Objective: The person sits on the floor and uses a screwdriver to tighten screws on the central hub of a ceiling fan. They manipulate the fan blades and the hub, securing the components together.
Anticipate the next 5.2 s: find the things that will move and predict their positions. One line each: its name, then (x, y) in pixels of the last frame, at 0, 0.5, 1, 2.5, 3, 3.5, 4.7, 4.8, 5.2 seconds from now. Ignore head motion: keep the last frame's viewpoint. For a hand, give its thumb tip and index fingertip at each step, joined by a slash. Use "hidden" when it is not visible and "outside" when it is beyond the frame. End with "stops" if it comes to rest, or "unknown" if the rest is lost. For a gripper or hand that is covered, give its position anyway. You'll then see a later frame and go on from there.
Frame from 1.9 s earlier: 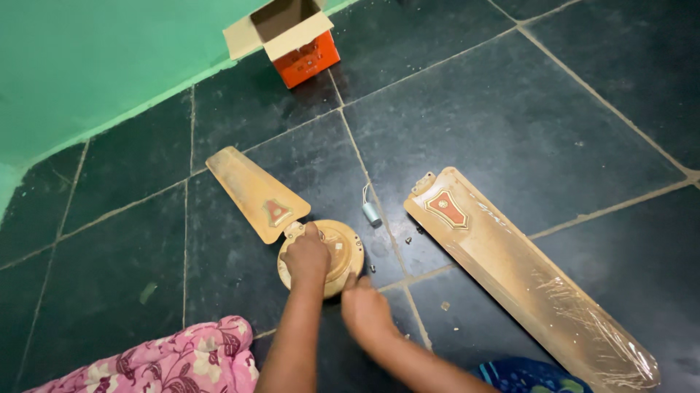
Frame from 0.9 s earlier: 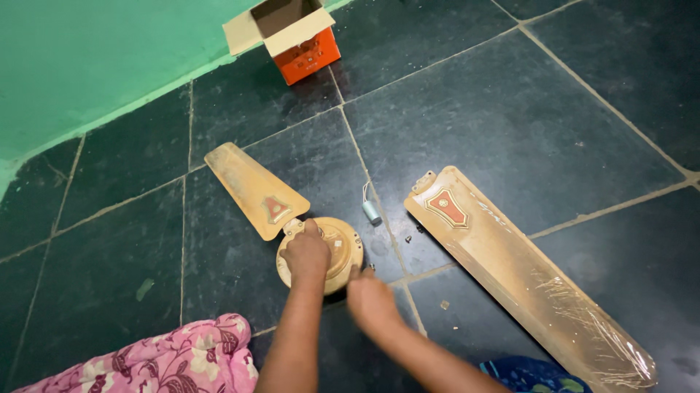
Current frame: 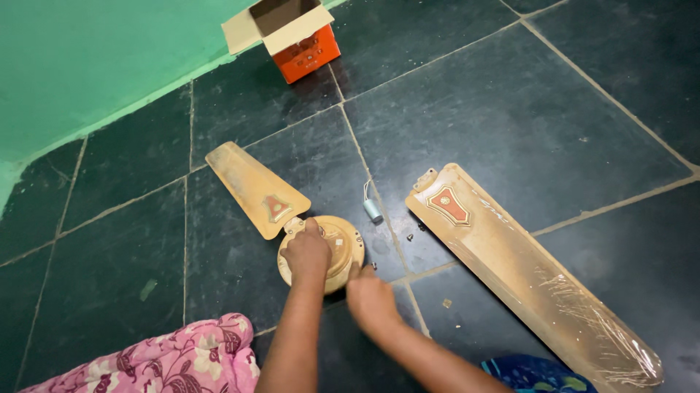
tan ceiling fan hub with one attached blade: (320, 242) (321, 241) (321, 242) (319, 243) (313, 252) (303, 254) (308, 251) stops
small yellow screwdriver: (354, 266) (358, 265) (348, 283) (355, 265) (349, 277) (350, 277) (320, 293) (326, 292) (338, 286)
left hand: (316, 235)/(312, 230) (317, 235)/(312, 230) (317, 235)/(312, 230) (286, 308)/(291, 304) (286, 307)/(308, 296) (276, 316)/(303, 297) stops
right hand: (361, 280)/(361, 262) (359, 285)/(360, 265) (352, 286)/(361, 283) (364, 277)/(352, 260) (364, 300)/(357, 270) (362, 301)/(353, 272) (346, 324)/(322, 287) (350, 322)/(327, 285) (359, 310)/(342, 279)

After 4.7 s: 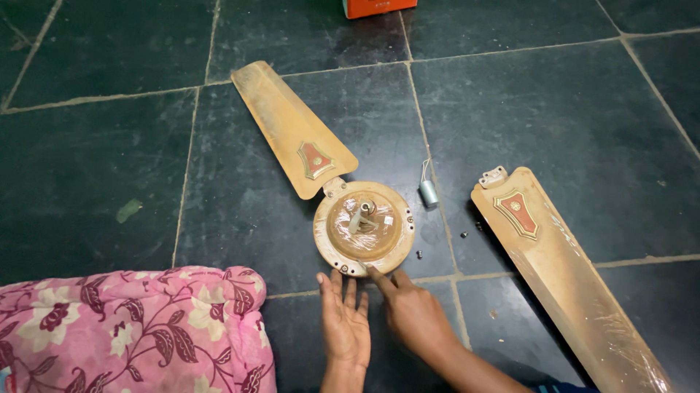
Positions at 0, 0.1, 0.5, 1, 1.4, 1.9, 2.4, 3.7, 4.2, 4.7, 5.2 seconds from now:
tan ceiling fan hub with one attached blade: (362, 221) (363, 221) (364, 220) (363, 218) (363, 219) (365, 216) (366, 210) stops
small yellow screwdriver: (371, 271) (376, 271) (391, 268) (390, 266) (407, 249) (406, 249) (412, 237) (414, 240) (407, 255) (410, 245) (389, 255)
left hand: (316, 285)/(338, 268) (316, 284)/(338, 266) (318, 284)/(339, 267) (318, 284)/(338, 267) (319, 283)/(338, 266) (320, 282)/(339, 264) (322, 282)/(343, 262) (325, 282)/(347, 259) stops
right hand: (395, 311)/(375, 265) (400, 308)/(379, 263) (412, 299)/(396, 261) (412, 299)/(396, 263) (419, 266)/(411, 243) (416, 281)/(410, 246) (417, 263)/(413, 236) (423, 260)/(415, 237) (415, 272)/(409, 245) (415, 272)/(409, 245) (401, 280)/(391, 251)

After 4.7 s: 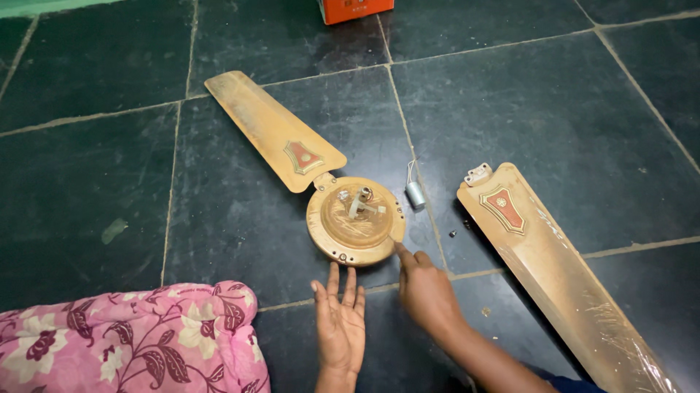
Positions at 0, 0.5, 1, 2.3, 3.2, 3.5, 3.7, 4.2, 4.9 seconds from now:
small yellow screwdriver: (397, 247) (377, 259) (381, 257) (391, 248) (398, 240) (372, 267) (404, 254) (405, 239) (390, 262)
right hand: (404, 274)/(397, 247) (390, 283)/(379, 254) (396, 279)/(380, 253) (401, 272)/(391, 248) (411, 260)/(400, 240) (396, 297)/(378, 261) (414, 279)/(402, 249) (414, 261)/(405, 240) (399, 279)/(387, 256)

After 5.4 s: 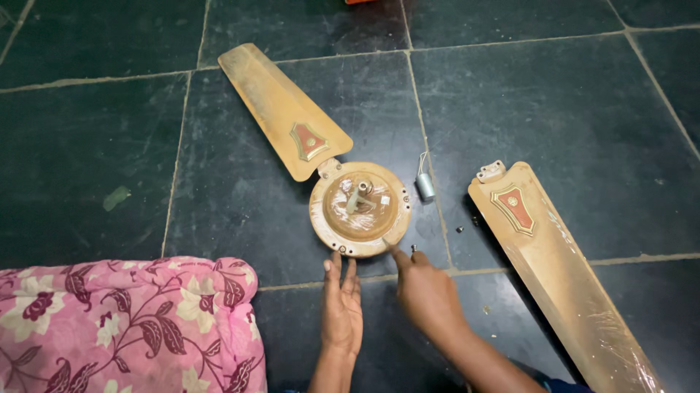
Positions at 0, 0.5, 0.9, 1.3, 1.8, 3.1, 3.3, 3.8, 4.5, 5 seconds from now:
small yellow screwdriver: (393, 249) (392, 252) (396, 244) (394, 248) (376, 291) (399, 265) (434, 245) (395, 254) (384, 262) (396, 252)
left hand: (325, 269)/(339, 251) (322, 268)/(338, 252) (323, 270)/(337, 252) (323, 270)/(336, 253) (359, 268)/(334, 243) (336, 265)/(336, 248) (334, 263)/(334, 247) (323, 265)/(329, 245) stops
right hand: (408, 276)/(395, 245) (413, 283)/(397, 246) (412, 277)/(399, 244) (411, 281)/(398, 247) (396, 305)/(376, 286) (408, 274)/(395, 254) (431, 253)/(427, 237) (405, 269)/(391, 249) (396, 273)/(382, 258) (411, 266)/(396, 252)

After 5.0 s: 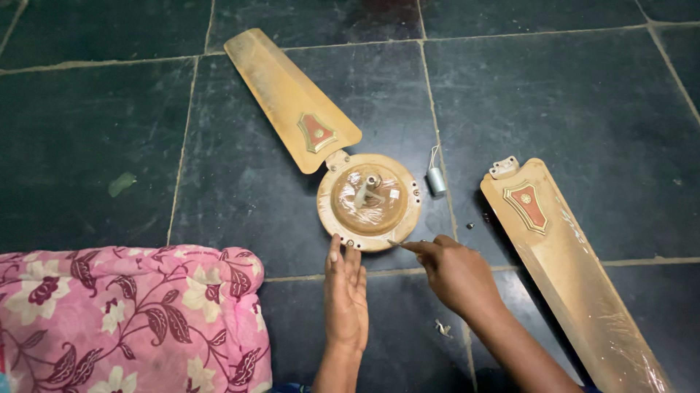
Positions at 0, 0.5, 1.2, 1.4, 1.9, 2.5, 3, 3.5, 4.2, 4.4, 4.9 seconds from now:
tan ceiling fan hub with one attached blade: (366, 194) (367, 194) (364, 197) (365, 194) (362, 195) (361, 195) (367, 196) (381, 194) (395, 190) (400, 188) (371, 186)
small yellow screwdriver: (407, 247) (401, 250) (387, 253) (402, 248) (400, 253) (467, 208) (475, 198) (502, 185) (504, 182) (496, 179) (493, 178)
left hand: (331, 260)/(336, 237) (333, 260)/(338, 237) (328, 265)/(333, 232) (329, 265)/(335, 232) (328, 267)/(334, 232) (373, 259)/(324, 242) (415, 251)/(351, 236) (448, 219)/(394, 195) (438, 226)/(428, 174) (447, 264)/(432, 216) (438, 220)/(408, 185)
right hand: (422, 261)/(407, 246) (417, 264)/(402, 248) (405, 263)/(391, 250) (419, 261)/(404, 250) (418, 265)/(403, 252) (469, 223)/(460, 202) (479, 209)/(473, 188) (503, 196)/(498, 175) (505, 190)/(502, 169) (499, 191)/(495, 171) (497, 190)/(493, 172)

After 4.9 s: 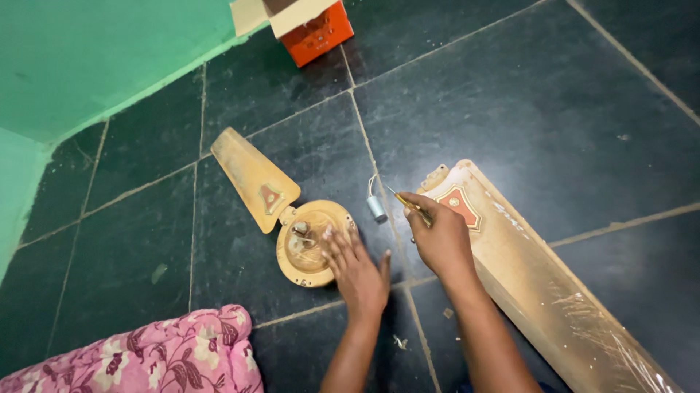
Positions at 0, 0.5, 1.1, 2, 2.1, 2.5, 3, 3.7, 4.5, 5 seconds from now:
small yellow screwdriver: (405, 202) (394, 213) (353, 263) (336, 284) (338, 276) (339, 271) (340, 283) (338, 281) (335, 275) (333, 283)
left hand: (388, 249)/(347, 225) (404, 318)/(394, 288) (320, 310)/(297, 289) (275, 315)/(314, 284) stops
right hand: (409, 213)/(406, 196) (396, 218)/(392, 201) (362, 278)/(353, 262) (349, 305)/(342, 276) (349, 299)/(344, 272) (349, 294)/(345, 274) (353, 304)/(347, 279) (345, 298)/(344, 278) (345, 297)/(343, 276) (342, 299)/(338, 279)

